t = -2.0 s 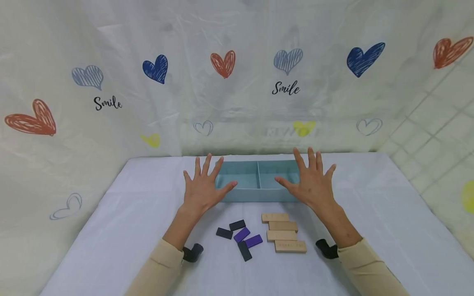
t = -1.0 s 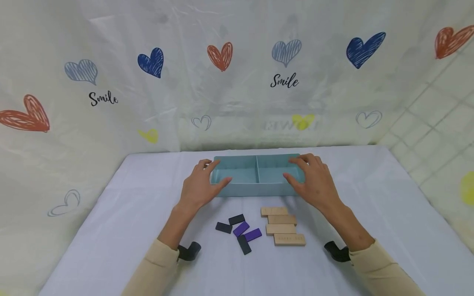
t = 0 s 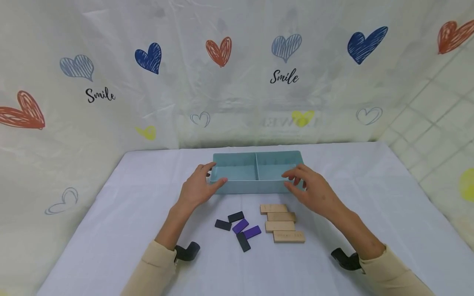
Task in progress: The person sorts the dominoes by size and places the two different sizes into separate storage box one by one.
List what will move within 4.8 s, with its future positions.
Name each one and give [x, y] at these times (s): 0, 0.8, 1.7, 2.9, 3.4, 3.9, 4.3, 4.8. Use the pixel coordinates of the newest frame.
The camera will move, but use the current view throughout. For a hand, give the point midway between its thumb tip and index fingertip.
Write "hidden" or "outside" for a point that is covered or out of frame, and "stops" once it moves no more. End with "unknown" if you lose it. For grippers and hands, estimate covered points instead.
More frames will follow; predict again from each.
light wooden block: [273, 209] [273, 209] [273, 209] [272, 204] [270, 198] [270, 188] [271, 181] [272, 172]
right hand: [291, 183] [287, 199] [283, 211] [284, 205] [282, 201] [282, 192] [283, 185] [284, 176]

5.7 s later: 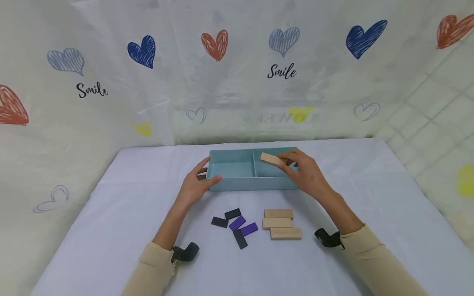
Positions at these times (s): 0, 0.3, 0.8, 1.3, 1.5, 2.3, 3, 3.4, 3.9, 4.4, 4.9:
right hand: [285, 163] [288, 161] [288, 157] [291, 157] [290, 160] [288, 170] [289, 181] [286, 189] [285, 198] [285, 206] [283, 213]

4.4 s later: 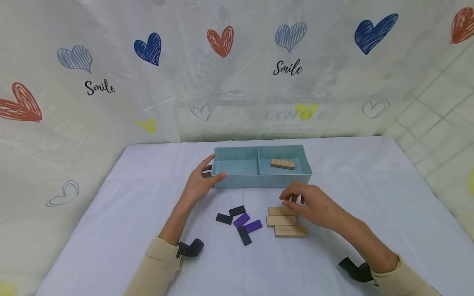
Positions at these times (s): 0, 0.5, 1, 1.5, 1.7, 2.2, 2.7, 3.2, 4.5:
light wooden block: [283, 211] [283, 211] [283, 211] [283, 211] [283, 211] [283, 211] [282, 210] [282, 209] [282, 184]
right hand: [290, 204] [288, 211] [289, 217] [293, 218] [293, 215] [293, 217] [292, 214] [292, 211] [292, 186]

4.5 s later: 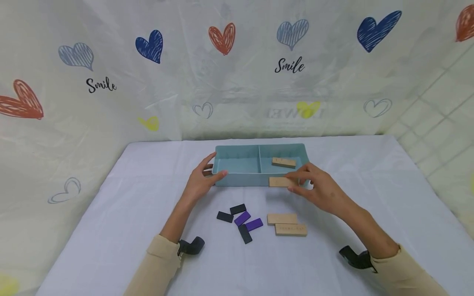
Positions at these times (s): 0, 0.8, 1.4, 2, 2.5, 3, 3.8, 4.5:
light wooden block: [283, 183] [286, 167] [286, 165] [286, 162] [288, 160] [288, 158] hidden hidden
right hand: [293, 184] [297, 173] [296, 169] [297, 165] [299, 163] [300, 160] [301, 159] [298, 167]

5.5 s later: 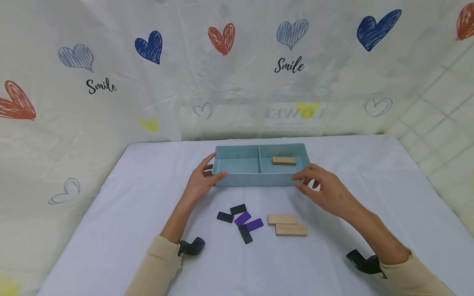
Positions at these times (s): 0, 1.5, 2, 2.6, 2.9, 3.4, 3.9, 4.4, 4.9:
light wooden block: [282, 220] [282, 220] [282, 220] [282, 220] [284, 219] [284, 218] [284, 212] [282, 201] [282, 192]
right hand: [301, 185] [298, 218] [297, 224] [298, 224] [299, 224] [298, 221] [297, 213] [298, 204] [297, 196]

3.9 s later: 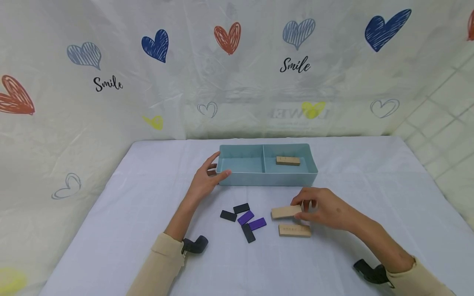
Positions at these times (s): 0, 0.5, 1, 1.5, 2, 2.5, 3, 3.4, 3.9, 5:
light wooden block: [287, 212] [286, 202] [285, 193] [289, 181] [291, 173] [291, 168] [292, 165] [292, 162] [291, 159] [286, 171]
right hand: [300, 214] [301, 204] [301, 196] [304, 185] [307, 178] [307, 172] [307, 167] [306, 165] [306, 162] [304, 169]

